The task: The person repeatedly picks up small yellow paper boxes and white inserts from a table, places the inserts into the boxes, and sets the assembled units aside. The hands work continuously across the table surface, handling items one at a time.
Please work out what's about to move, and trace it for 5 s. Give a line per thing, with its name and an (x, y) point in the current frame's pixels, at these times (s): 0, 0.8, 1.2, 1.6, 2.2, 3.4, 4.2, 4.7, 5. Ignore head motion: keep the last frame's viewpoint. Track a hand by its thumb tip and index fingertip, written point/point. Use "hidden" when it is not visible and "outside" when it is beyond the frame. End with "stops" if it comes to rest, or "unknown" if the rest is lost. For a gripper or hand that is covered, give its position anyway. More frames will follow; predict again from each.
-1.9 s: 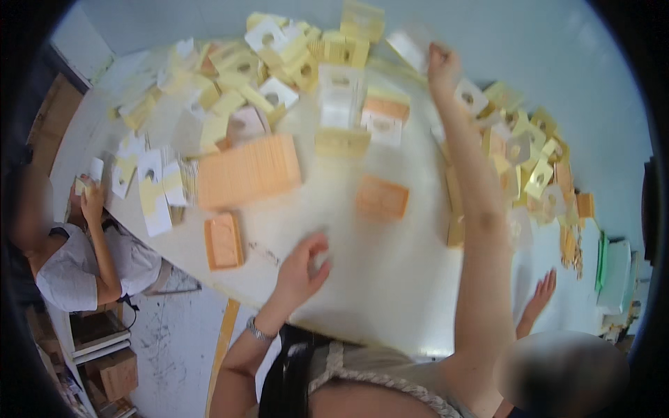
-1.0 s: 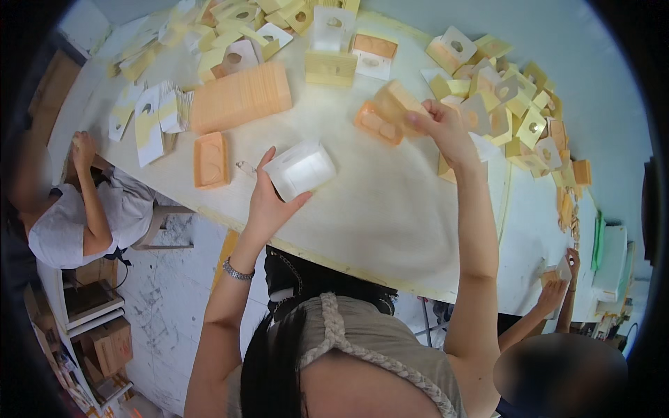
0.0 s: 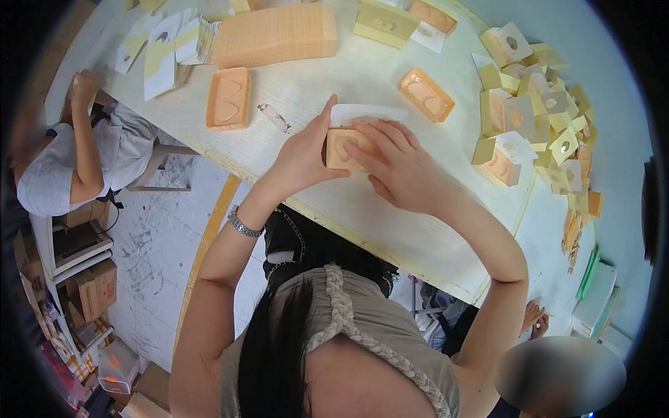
yellow paper box with white lid: hidden hidden hidden hidden hidden (328, 108) (336, 119) (337, 118) (337, 127)
orange plastic insert tray: (426, 95) (426, 95) (426, 95) (426, 95) (426, 95) (429, 102) (439, 95) (418, 172) (426, 189)
left hand: (348, 174)/(331, 94) (350, 174)/(328, 95) (339, 166)/(326, 96) (342, 170)/(325, 98) (351, 172)/(329, 99) (321, 139)/(292, 92) (341, 155)/(289, 93) (338, 151)/(288, 91) (342, 160)/(301, 95)
right hand: (374, 174)/(360, 153) (371, 186)/(367, 157) (342, 173)/(338, 144) (342, 182)/(340, 149) (374, 183)/(372, 167) (431, 121)/(440, 117) (445, 105)/(447, 112) (435, 159)/(443, 148) (416, 206)/(416, 171)

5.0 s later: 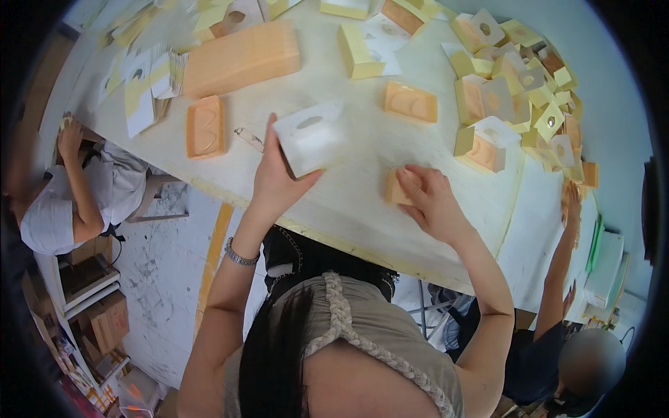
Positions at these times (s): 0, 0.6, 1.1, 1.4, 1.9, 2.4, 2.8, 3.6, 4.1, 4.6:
yellow paper box with white lid: (311, 139) (340, 152) (339, 146) (340, 147) (334, 149) (546, 99) hidden hidden hidden hidden
yellow paper box with orange insert: (230, 18) (230, 18) (230, 18) (230, 18) (230, 18) (230, 18) (230, 18) (323, 87) (521, 177) (521, 177)
yellow paper box with white lid: outside outside outside outside outside outside outside outside (320, 23) (330, 108)
orange plastic insert tray: (408, 187) (339, 161) (337, 152) (339, 155) (333, 157) (543, 103) hidden hidden hidden hidden
orange plastic insert tray: (411, 102) (411, 102) (411, 102) (411, 102) (411, 102) (411, 102) (364, 129) (371, 146) (370, 142) (391, 100)
left hand: (322, 170)/(273, 113) (333, 191)/(304, 119) (328, 185)/(300, 115) (329, 184)/(304, 118) (317, 177)/(296, 115) (265, 159)/(248, 121) (232, 105)/(222, 78) (301, 74)/(298, 63) (322, 23)/(307, 3) (325, 140)/(322, 130)
right hand: (401, 205)/(396, 171) (367, 179)/(354, 159) (377, 171)/(359, 151) (342, 189)/(326, 163) (328, 187)/(318, 162) (484, 123)/(493, 102) (380, 132)/(381, 126) (367, 164)/(376, 129) (364, 162)/(370, 126) (388, 112)/(390, 90)

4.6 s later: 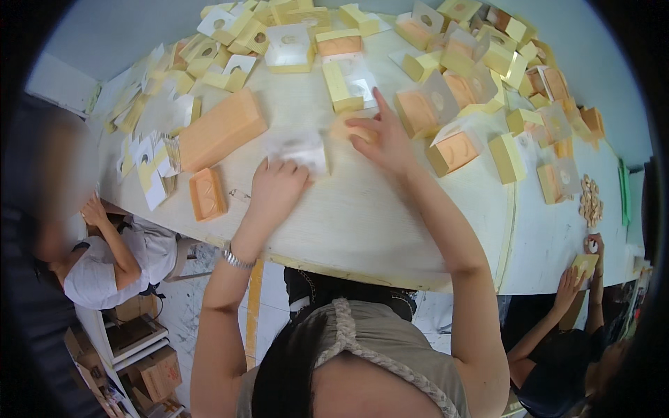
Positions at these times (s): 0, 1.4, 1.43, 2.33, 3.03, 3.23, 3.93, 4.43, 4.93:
yellow paper box with white lid: (348, 84) (378, 197) (378, 195) (383, 194) (385, 198) (385, 200) (391, 186) hidden hidden
yellow paper box with white lid: (299, 155) (283, 178) (283, 178) (283, 178) (283, 178) (283, 178) (283, 178) (281, 174) (279, 82)
orange plastic insert tray: (354, 130) (367, 208) (368, 207) (368, 199) (368, 203) (370, 205) (378, 196) hidden hidden
small stack of orange insert trays: (207, 193) (207, 193) (207, 193) (207, 193) (207, 193) (207, 193) (207, 193) (213, 193) (259, 205)
left hand: (306, 183)/(301, 175) (371, 233)/(342, 165) (370, 232)/(339, 164) (363, 226)/(343, 166) (362, 226)/(345, 170) (363, 229)/(347, 173) (345, 236)/(334, 183) (227, 204)/(195, 189) (287, 233)/(266, 204)
right hand: (353, 142)/(350, 121) (386, 225)/(369, 214) (386, 224)/(367, 211) (405, 216)/(397, 207) (399, 194)/(390, 187) (395, 203)/(389, 196) (379, 228)/(360, 211) (292, 241)/(280, 231) (279, 225)/(272, 215)

